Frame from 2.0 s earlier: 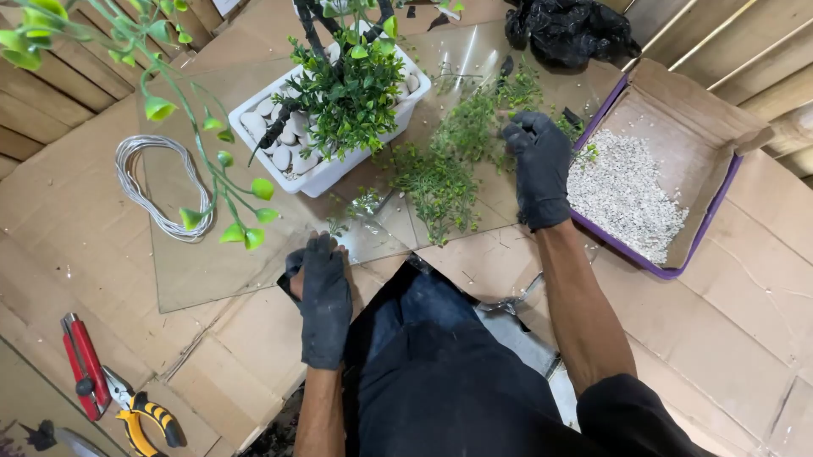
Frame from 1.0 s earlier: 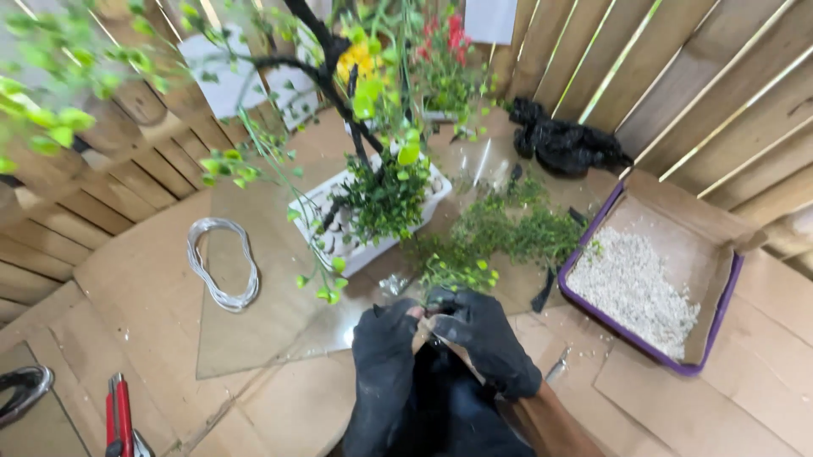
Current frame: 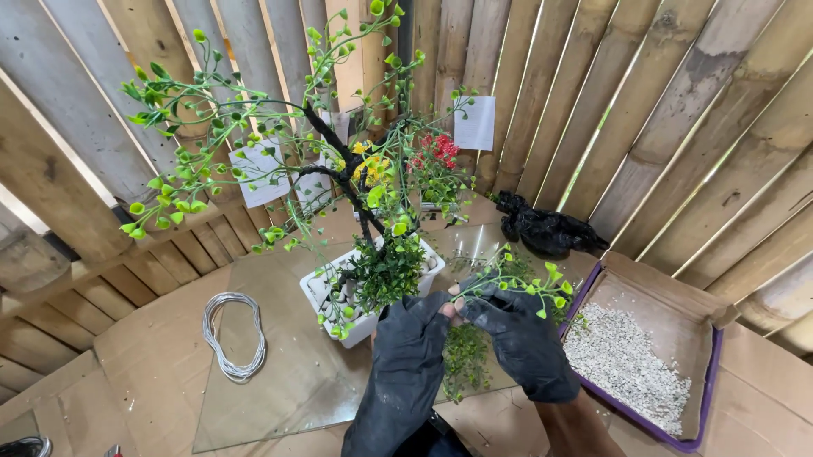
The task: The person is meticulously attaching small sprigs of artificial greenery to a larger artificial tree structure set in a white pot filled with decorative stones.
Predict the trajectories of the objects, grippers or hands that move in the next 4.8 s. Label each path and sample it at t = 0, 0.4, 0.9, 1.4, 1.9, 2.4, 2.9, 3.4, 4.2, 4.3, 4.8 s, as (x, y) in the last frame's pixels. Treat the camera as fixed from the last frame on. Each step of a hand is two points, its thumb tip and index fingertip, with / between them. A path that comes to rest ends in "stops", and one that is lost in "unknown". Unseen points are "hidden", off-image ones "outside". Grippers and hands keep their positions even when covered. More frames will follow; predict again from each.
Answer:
round-leaf artificial sprig: (514, 282) (525, 234) (548, 141) (509, 106) (482, 103) (484, 109) (481, 101) (474, 111) (480, 98) (479, 119) (461, 140)
left hand: (447, 309)/(452, 295) (443, 277)/(423, 263) (378, 211)/(346, 198) (415, 147)/(357, 126) (405, 135)/(379, 120) (389, 143)/(363, 118) (393, 133)/(395, 115) (412, 144)/(386, 120) (398, 143)/(359, 118) (397, 145)/(357, 121) (386, 213)/(365, 191)
right hand: (467, 313)/(461, 298) (463, 263)/(462, 249) (467, 155)/(463, 150) (435, 110)/(430, 102) (421, 111)/(417, 104) (423, 108)/(418, 101) (430, 114)/(423, 106) (424, 112)/(431, 101) (412, 121)/(414, 110) (416, 126)/(415, 109) (490, 190)/(490, 170)

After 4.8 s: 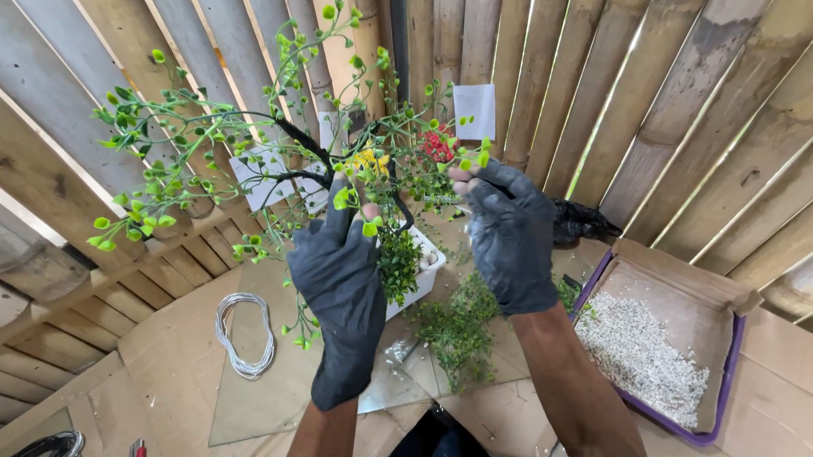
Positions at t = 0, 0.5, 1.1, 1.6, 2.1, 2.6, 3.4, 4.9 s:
pointed-leaf artificial sprig: hidden hidden hidden hidden hidden hidden (467, 373) (487, 348)
left hand: (371, 210)/(348, 190) (380, 401)/(384, 381) outside/(383, 426) outside/(381, 427) (453, 377)/(449, 376) (445, 381)/(441, 382) (446, 361)/(437, 351) (448, 350)/(446, 341)
right hand: (470, 183)/(470, 162) (577, 315)/(574, 299) (486, 384)/(492, 371) (450, 388)/(459, 374) (466, 352)/(469, 349) (497, 334)/(520, 309) (462, 348)/(465, 354) (463, 351)/(468, 344)

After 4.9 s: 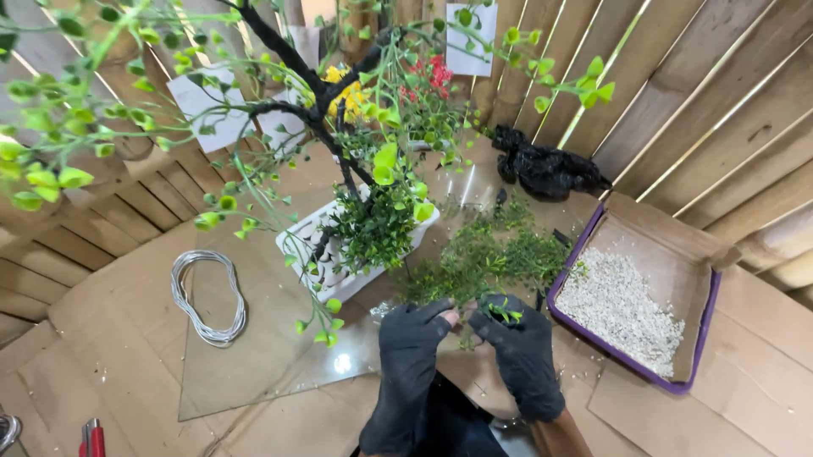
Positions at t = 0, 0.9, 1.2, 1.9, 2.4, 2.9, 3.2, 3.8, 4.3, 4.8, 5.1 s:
pointed-leaf artificial sprig: (495, 311) (542, 286) (668, 239) (632, 36) (606, 20) outside outside outside (596, 34) (572, 24) (572, 20)
left hand: (453, 313)/(451, 304) (471, 295)/(462, 271) (412, 270)/(356, 316) outside outside/(396, 1) outside/(379, 10) outside/(384, 23) outside/(368, 19) outside/(381, 31) outside/(365, 37) outside/(368, 45)
right hand: (470, 314)/(474, 306) (489, 297)/(497, 280) (548, 229)/(537, 256) (520, 77)/(523, 62) (509, 69)/(508, 61) (527, 57)/(517, 52) (507, 56)/(512, 43) (509, 57)/(514, 41) (487, 71)/(498, 59) (481, 69)/(485, 65) (478, 67)/(478, 61)

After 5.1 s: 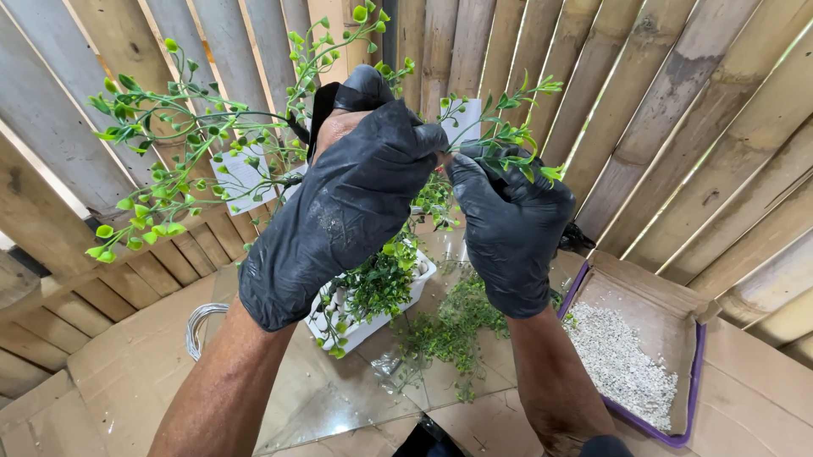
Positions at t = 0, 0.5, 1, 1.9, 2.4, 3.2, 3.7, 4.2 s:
pointed-leaf artificial sprig: (508, 135) (506, 132) (497, 144) (404, 277) stops
left hand: (362, 83)/(380, 140) (355, 106)/(355, 125) (355, 92)/(371, 131) (382, 178)/(353, 150) (343, 243)/(302, 194) outside/(357, 449) outside/(394, 452) (421, 446)/(414, 437)
right hand: (457, 157)/(458, 153) (455, 155)/(460, 151) (451, 156)/(459, 151) (513, 220)/(523, 215) (543, 250)/(541, 239) (502, 361)/(500, 355) (488, 355)/(488, 358) (508, 334)/(501, 326)

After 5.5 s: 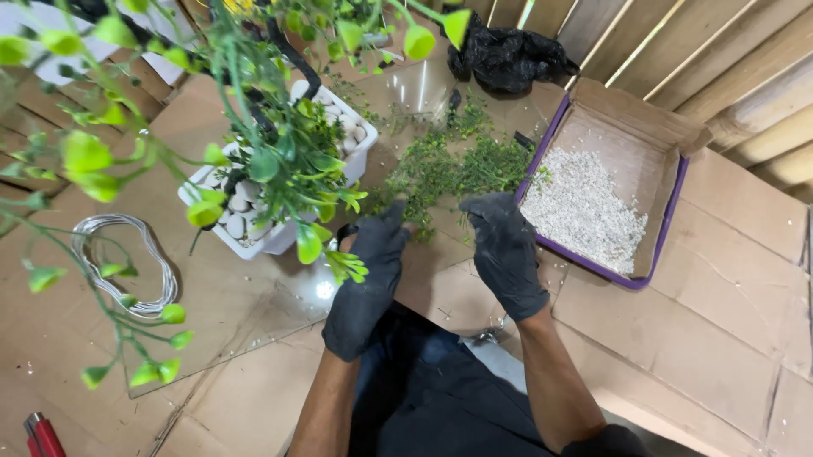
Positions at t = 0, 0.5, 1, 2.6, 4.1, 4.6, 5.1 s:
round-leaf artificial sprig: (467, 226) (506, 234) (493, 206) (384, 22) outside outside outside
left hand: (394, 229)/(396, 221) (405, 258)/(411, 257) (414, 256)/(429, 278) (27, 202)/outside outside outside outside
right hand: (467, 222)/(469, 205) (523, 229)/(493, 196) (428, 252)/(424, 231) (409, 65)/(388, 15) outside outside outside

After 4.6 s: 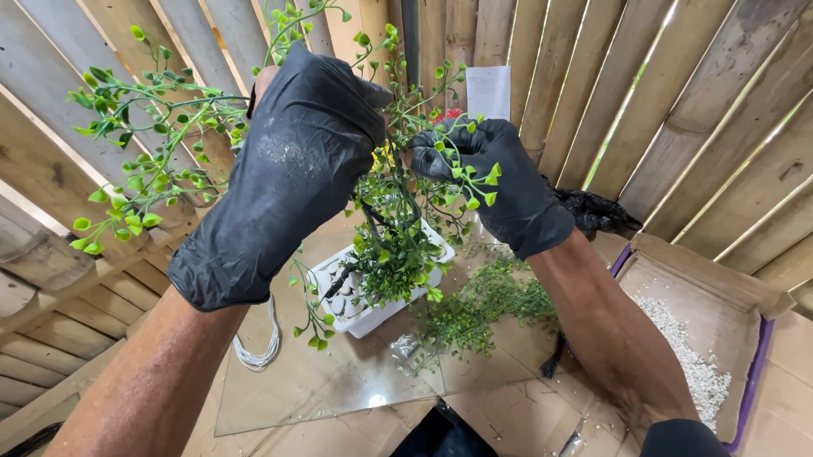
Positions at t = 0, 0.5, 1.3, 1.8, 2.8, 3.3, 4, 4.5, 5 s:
round-leaf artificial sprig: (460, 163) (457, 166) (459, 158) (471, 130) (462, 151) (460, 190) hidden hidden hidden
left hand: (364, 124)/(376, 123) (381, 113)/(368, 151) (381, 114)/(355, 138) (380, 112)/(379, 67) (364, 100)/(358, 88) (200, 225)/(210, 232) outside outside (448, 434)/(443, 413)
right hand: (424, 155)/(420, 144) (423, 156)/(425, 158) (418, 152)/(411, 134) (418, 152)/(412, 141) (438, 134)/(420, 138) (541, 214)/(531, 207) (500, 354)/(497, 347) (476, 359)/(482, 357) (514, 343)/(518, 355)

